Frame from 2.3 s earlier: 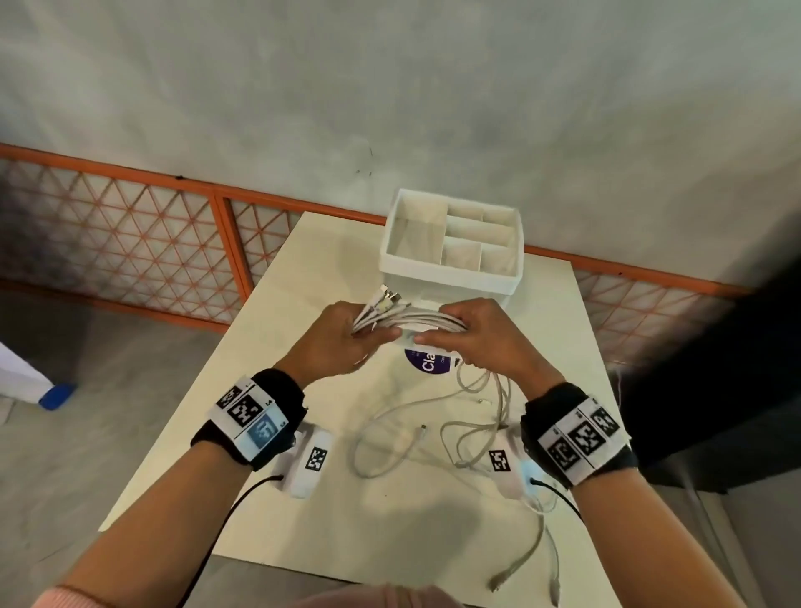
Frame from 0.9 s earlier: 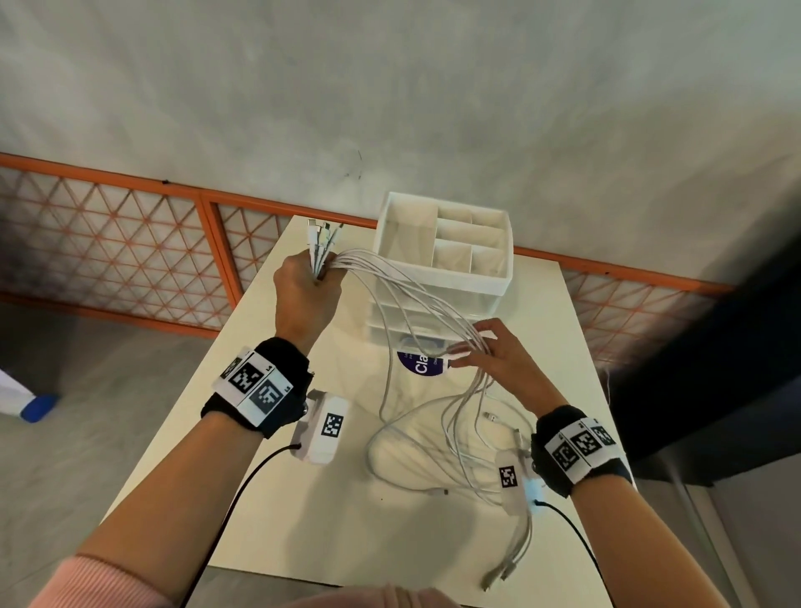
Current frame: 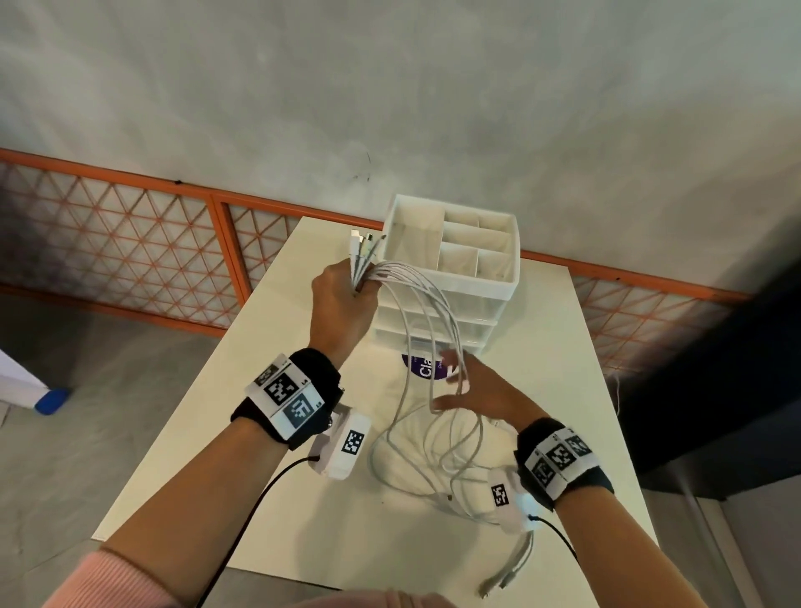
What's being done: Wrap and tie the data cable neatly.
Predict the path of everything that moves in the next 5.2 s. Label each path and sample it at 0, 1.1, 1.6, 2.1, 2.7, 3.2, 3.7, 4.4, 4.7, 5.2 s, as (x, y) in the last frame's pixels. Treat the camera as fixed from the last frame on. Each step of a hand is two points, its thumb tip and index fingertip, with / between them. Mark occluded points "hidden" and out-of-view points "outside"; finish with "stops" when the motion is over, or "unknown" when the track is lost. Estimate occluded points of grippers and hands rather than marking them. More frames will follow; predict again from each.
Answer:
bundle of white data cables: (438, 320) (433, 352) (429, 344) (429, 309) (439, 297) (430, 268) (399, 284) (433, 359) (438, 321) (434, 326)
left hand: (375, 269)/(371, 280) (397, 328)/(396, 320) (410, 324)/(390, 351) (390, 258)/(370, 291) (402, 225)/(379, 270) (374, 205)/(359, 254) (339, 236)/(340, 278) (436, 314)/(443, 349) (436, 296)/(411, 325) (415, 298)/(397, 334)
right hand: (431, 406)/(436, 358) (432, 362)/(448, 386) (418, 351)/(423, 361) (451, 315)/(447, 317) (427, 324)/(421, 305) (454, 309)/(417, 341) (467, 363)/(491, 392) (434, 321)/(453, 355) (457, 336)/(484, 369) (514, 377)/(546, 389)

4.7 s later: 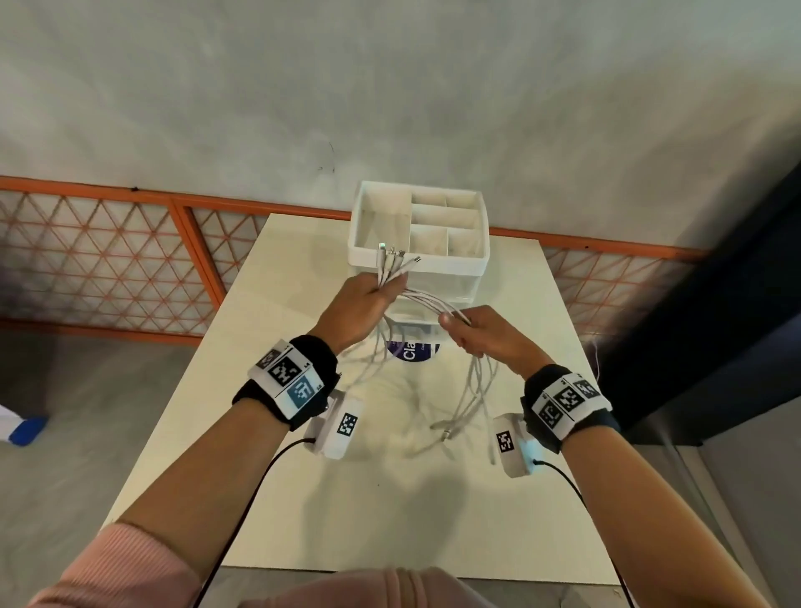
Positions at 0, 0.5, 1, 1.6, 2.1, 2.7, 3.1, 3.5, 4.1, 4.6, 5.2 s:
bundle of white data cables: (413, 301) (411, 307) (383, 350) (394, 360) (418, 366) (426, 335) (411, 334) (403, 328) (355, 318) (374, 327) (393, 318)
left hand: (408, 276)/(387, 307) (388, 281)/(374, 317) (417, 258)/(398, 301) (344, 293)/(345, 306) (385, 286)/(405, 353) (377, 275)/(370, 306) (414, 301)/(421, 313) (400, 286)/(405, 308) (319, 242)/(331, 277) (388, 269)/(374, 298) (407, 281)/(425, 302)
right hand: (433, 313)/(463, 342) (494, 348)/(524, 356) (394, 375)/(386, 320) (369, 287)/(390, 327) (393, 293)/(424, 314) (431, 289)/(437, 329) (414, 292)/(390, 311) (412, 280)/(381, 314) (396, 337)/(369, 355) (410, 347)/(390, 341) (403, 328)/(418, 310)

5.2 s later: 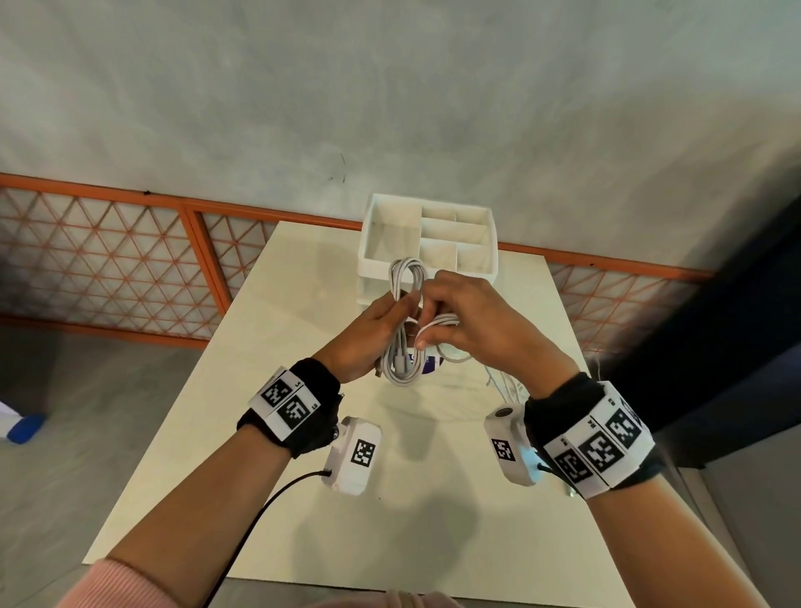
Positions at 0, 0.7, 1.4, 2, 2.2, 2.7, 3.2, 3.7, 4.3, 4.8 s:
bundle of white data cables: (403, 332) (407, 341) (443, 352) (414, 326) (420, 332) (417, 343) (407, 340) (366, 318) (358, 316) (342, 301)
left hand: (418, 296)/(435, 317) (422, 311)/(412, 343) (470, 352)/(441, 372) (420, 310)/(416, 345) (436, 320)/(438, 347) (436, 317)/(448, 340) (427, 313)/(435, 344) (378, 286)/(393, 300) (359, 281)/(372, 295) (334, 261)/(335, 280)
right hand: (413, 343)/(428, 325) (434, 341)/(450, 365) (441, 300)/(459, 276) (474, 292)/(450, 326) (465, 286)/(448, 322) (446, 288)/(419, 320) (429, 284)/(402, 317) (393, 342)/(401, 329) (366, 343)/(354, 316) (393, 341)/(375, 306)

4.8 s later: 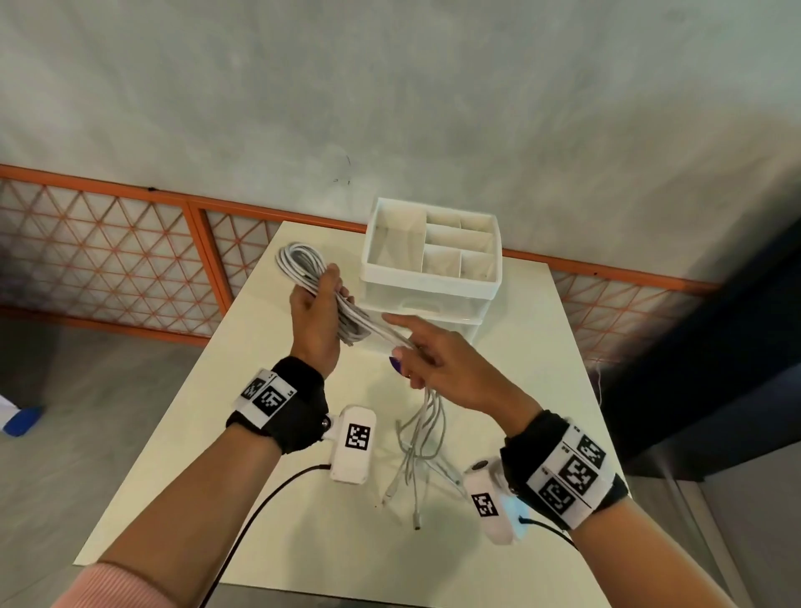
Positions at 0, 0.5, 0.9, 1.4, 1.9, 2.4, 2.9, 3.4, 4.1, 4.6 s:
bundle of white data cables: (344, 307) (344, 317) (346, 319) (396, 321) (398, 325) (390, 336) (399, 352) (416, 360) (383, 344) (389, 330)
left hand: (337, 266)/(337, 286) (343, 271)/(340, 288) (343, 267)/(343, 278) (414, 302)/(403, 324) (419, 305)/(435, 332) (413, 320)/(406, 342) (416, 324)/(409, 356) (407, 304)/(430, 375) (399, 330)/(400, 353) (408, 308)/(399, 335)
right hand: (394, 349)/(377, 313) (378, 372)/(353, 354) (409, 381)/(419, 408) (412, 338)/(416, 340) (402, 336)/(427, 314) (412, 345)/(446, 309) (429, 318)/(448, 331) (418, 305)/(430, 319) (453, 306)/(458, 329) (406, 331)/(395, 308)

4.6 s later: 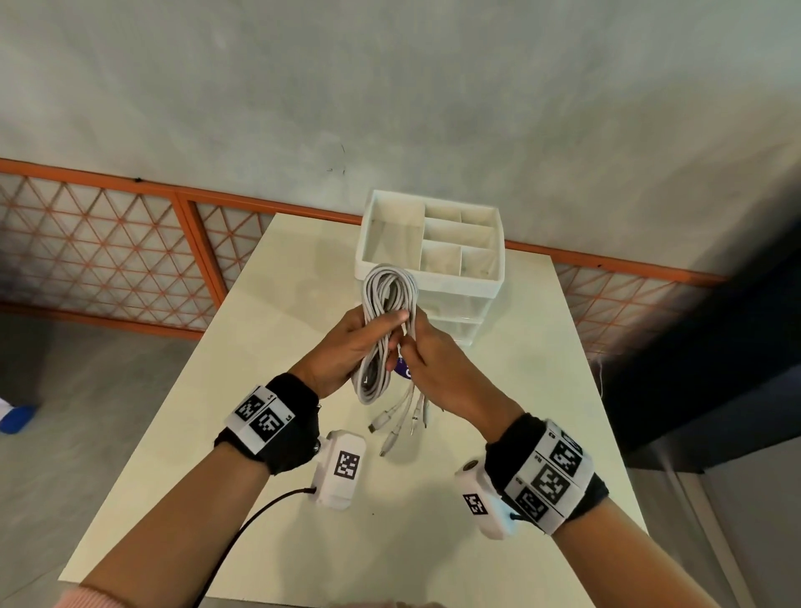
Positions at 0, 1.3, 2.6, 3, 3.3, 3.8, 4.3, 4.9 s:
bundle of white data cables: (384, 336) (390, 370) (381, 341) (388, 338) (388, 345) (385, 346) (390, 372) (408, 372)
left hand: (405, 312)/(395, 343) (424, 358)/(418, 372) (409, 320)/(408, 339) (420, 326)/(424, 334) (420, 333)/(417, 325) (396, 303)/(398, 281) (378, 281)/(366, 322) (418, 300)/(402, 323)
right hand: (402, 337)/(391, 312) (400, 324)/(398, 291) (402, 390)/(372, 368) (362, 388)/(359, 357) (373, 396)/(366, 363) (382, 401)/(400, 388) (389, 416)/(405, 409) (392, 402)/(411, 401)

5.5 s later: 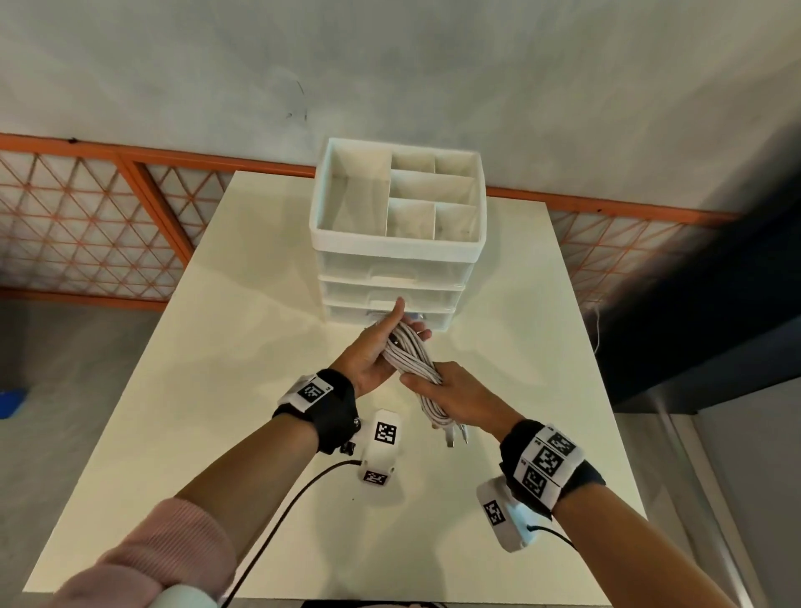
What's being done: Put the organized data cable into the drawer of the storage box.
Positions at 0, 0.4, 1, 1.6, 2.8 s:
bundle of white data cables: (417, 366) (463, 358) (425, 316) (377, 311) (404, 304)
clear plastic drawer: (390, 298) (396, 293) (389, 319) (371, 321) (361, 315)
left hand: (401, 299)/(415, 321) (383, 279)/(396, 295) (379, 329)/(394, 337) (379, 341)/(392, 348) (380, 337)/(393, 345)
right hand: (400, 376)/(425, 394) (448, 362)/(464, 382) (416, 330)/(420, 339) (369, 330)/(378, 326) (380, 308)/(426, 274)

